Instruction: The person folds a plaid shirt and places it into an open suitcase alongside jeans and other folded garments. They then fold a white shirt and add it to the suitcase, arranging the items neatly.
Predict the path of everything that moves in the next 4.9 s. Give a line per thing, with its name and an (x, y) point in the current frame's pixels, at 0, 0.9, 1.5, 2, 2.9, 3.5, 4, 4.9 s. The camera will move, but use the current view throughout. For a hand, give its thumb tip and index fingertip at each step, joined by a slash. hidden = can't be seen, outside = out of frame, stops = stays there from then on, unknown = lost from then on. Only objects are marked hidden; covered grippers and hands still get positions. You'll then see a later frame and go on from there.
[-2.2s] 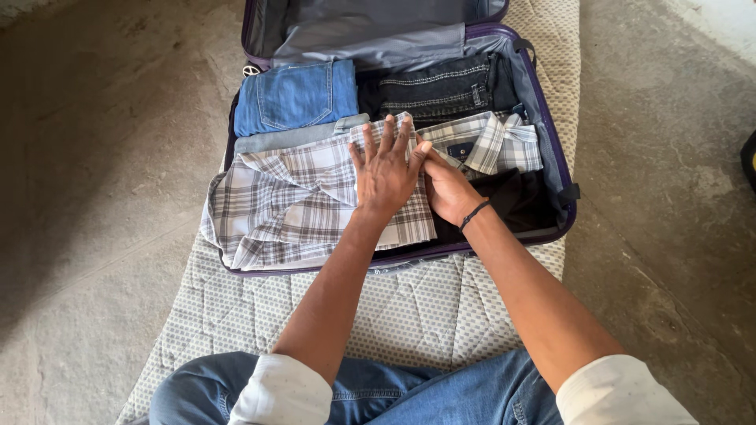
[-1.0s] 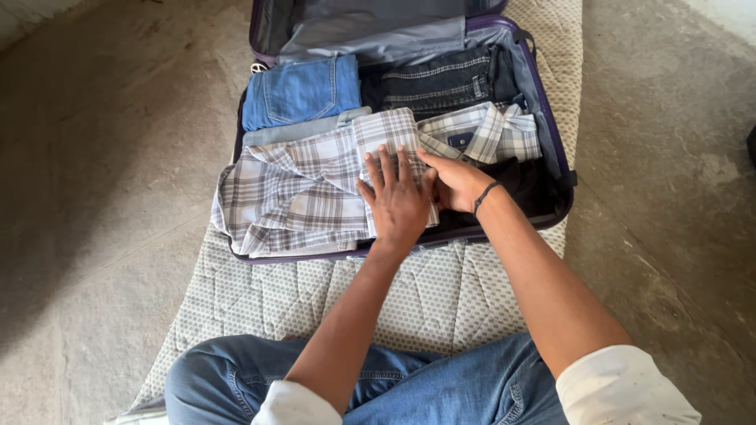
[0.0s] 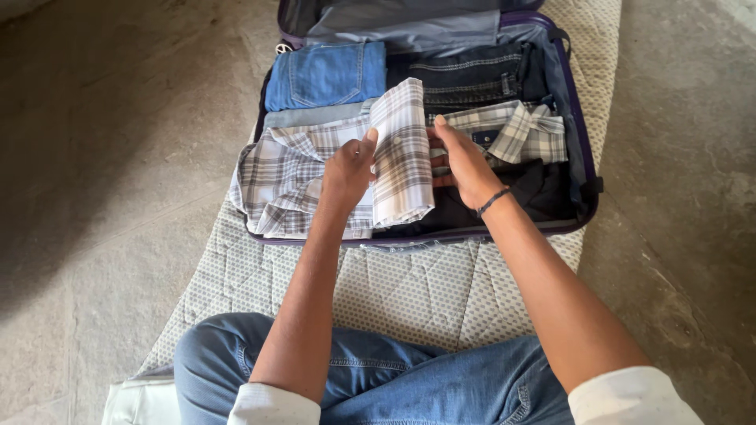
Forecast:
white and brown plaid shirt: (354, 171) (306, 169) (298, 177) (306, 176) (304, 179) (302, 176) (305, 172) (262, 164)
left hand: (374, 134)/(367, 164) (312, 182)/(273, 164) (359, 172)/(330, 138) (368, 154)/(340, 122) (373, 148)/(353, 123) (360, 169)/(342, 137) (368, 182)/(344, 146) (244, 147)/(252, 143)
right hand: (440, 120)/(420, 136) (376, 187)/(377, 186) (357, 209)/(368, 205) (358, 208)/(368, 205) (358, 214)/(368, 210) (372, 209)/(372, 205) (386, 201)/(379, 193) (393, 155)/(366, 164)

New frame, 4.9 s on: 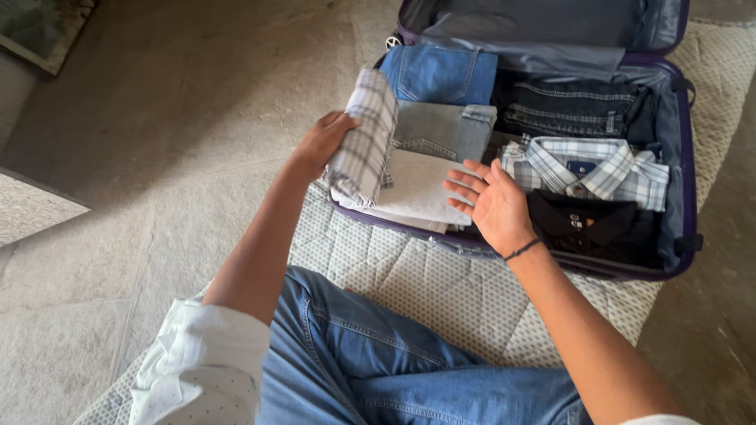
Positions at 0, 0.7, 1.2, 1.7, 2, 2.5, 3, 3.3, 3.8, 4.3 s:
white and brown plaid shirt: (361, 139) (350, 143) (437, 158) (431, 173) (428, 174) stops
left hand: (353, 119)/(356, 117) (338, 133)/(341, 142) (412, 175)/(442, 149) (425, 193)/(423, 154) (424, 192)/(434, 178) (379, 157)/(383, 138) (404, 166)/(405, 157) (390, 150)/(400, 152) (406, 177)/(405, 164) (396, 188)/(403, 173)
right hand: (498, 160)/(464, 163) (491, 165)/(461, 174) (516, 157)/(480, 167) (467, 187)/(483, 168) (462, 189)/(449, 165) (452, 182)/(449, 161) (457, 172)/(461, 162) (458, 169)/(463, 163) (453, 180)/(461, 171) (449, 198)/(454, 186)

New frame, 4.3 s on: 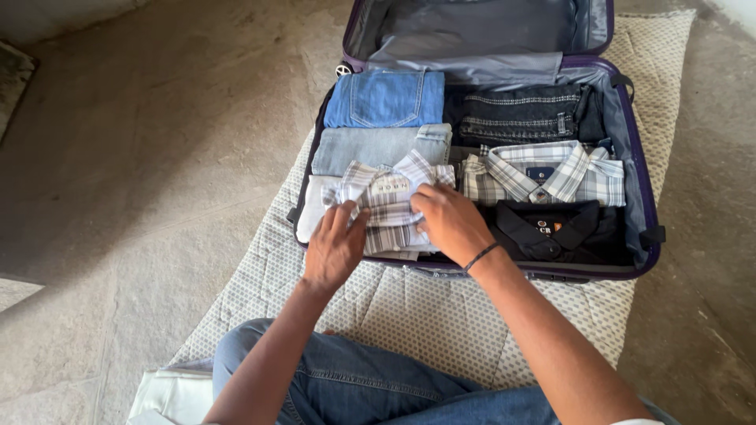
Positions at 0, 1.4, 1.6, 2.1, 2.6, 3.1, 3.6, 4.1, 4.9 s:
white and brown plaid shirt: (387, 204) (387, 182) (394, 181) (413, 185) (424, 188) (433, 193) (432, 199) (444, 179) (498, 164)
left hand: (362, 224)/(367, 208) (393, 154)/(383, 150) (378, 152)/(380, 158) (406, 167)/(360, 146) (393, 161)/(370, 147) (445, 194)/(406, 142) (438, 188)/(408, 146) (471, 188)/(413, 144) (476, 138)/(476, 133)
right hand: (417, 226)/(419, 214) (439, 165)/(453, 158) (450, 160)/(462, 160) (431, 177)/(420, 166) (475, 157)/(424, 164) (468, 158)/(426, 169) (466, 172)/(420, 181) (492, 157)/(438, 162) (482, 183)/(511, 116)

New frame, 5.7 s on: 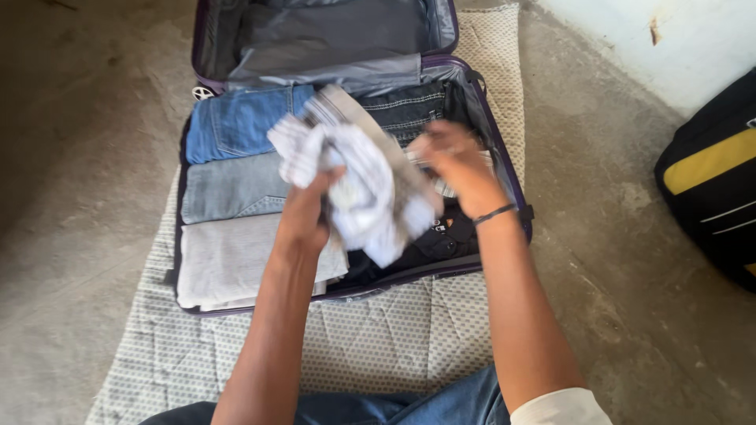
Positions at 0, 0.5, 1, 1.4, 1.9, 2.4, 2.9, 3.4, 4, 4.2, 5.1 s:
white and brown plaid shirt: (357, 175) (377, 79) (383, 98) (341, 68) (373, 107) (395, 118) (401, 116) (401, 99) (401, 129) (389, 112) (392, 126)
left hand: (338, 167)/(335, 146) (381, 101)/(369, 91) (394, 132)/(380, 116) (337, 85)/(341, 67) (376, 114)/(380, 106) (386, 123)/(389, 126) (405, 118)/(407, 120) (401, 97)/(398, 98) (426, 121)/(419, 121) (426, 119)/(420, 97) (414, 139)/(394, 115)
right hand: (423, 150)/(425, 131) (439, 132)/(475, 112) (431, 138)/(449, 110) (409, 155)/(415, 132) (421, 174)/(412, 158) (427, 164)/(433, 136) (450, 138)/(458, 135) (447, 152)/(450, 144) (439, 127)/(441, 119) (418, 132)/(420, 123) (423, 129)/(439, 103)

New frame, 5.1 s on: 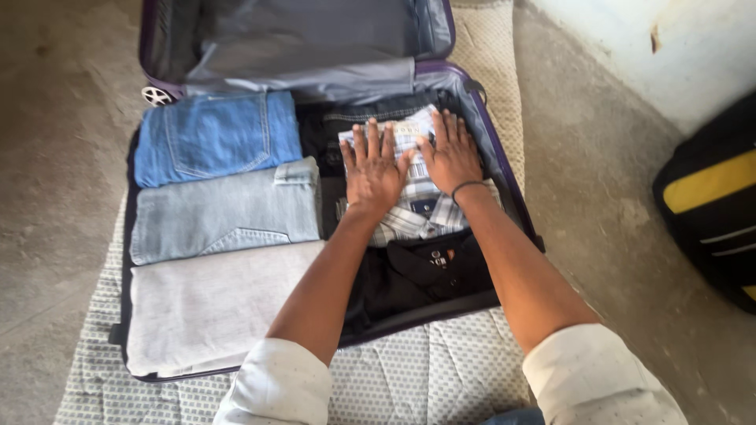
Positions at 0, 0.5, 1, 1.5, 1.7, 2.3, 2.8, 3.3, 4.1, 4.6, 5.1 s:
white and brown plaid shirt: (402, 153) (403, 155) (418, 127) stops
folded white shirt: hidden hidden hidden hidden hidden hidden outside outside outside outside (436, 267)
left hand: (412, 154)/(388, 124) (411, 154)/(388, 126) (403, 163)/(379, 121) outside outside outside outside outside outside (341, 377)/(329, 329) (362, 230)/(329, 202)
right hand: (420, 140)/(438, 111) (423, 142)/(441, 114) (428, 151)/(450, 114) (353, 336)/(365, 300) (349, 357)/(355, 324) outside outside outside outside (506, 304)/(414, 276) (475, 208)/(442, 207)

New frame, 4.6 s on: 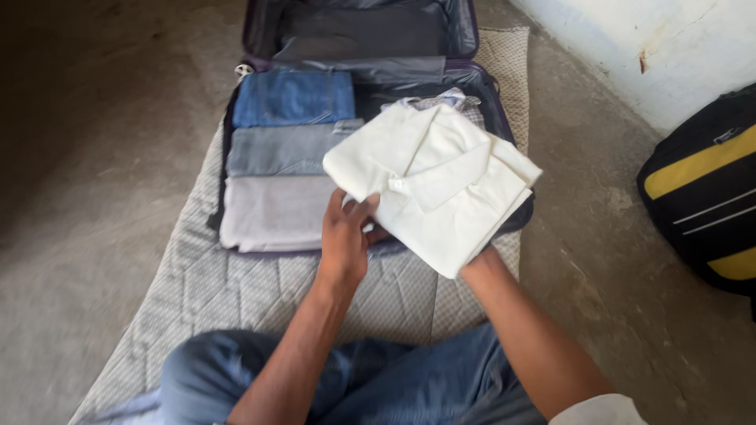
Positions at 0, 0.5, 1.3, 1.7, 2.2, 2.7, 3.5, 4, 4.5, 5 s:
folded white shirt: (432, 185) (438, 142) (431, 144) (434, 143) (428, 142) (423, 144) (419, 153) stops
left hand: (371, 199)/(363, 184) (386, 150)/(363, 135) (389, 164)/(377, 138) (385, 182)/(377, 146) (434, 154)/(414, 130) (431, 158)/(411, 132) (436, 132)/(426, 111) (435, 92)/(445, 58) (431, 73)/(431, 70) (436, 63)/(437, 60)
right hand: (479, 163)/(421, 156) (467, 131)/(445, 138) (443, 163)/(457, 147) (442, 162)/(461, 142) (436, 156)/(444, 129) (430, 160)/(438, 132) stops

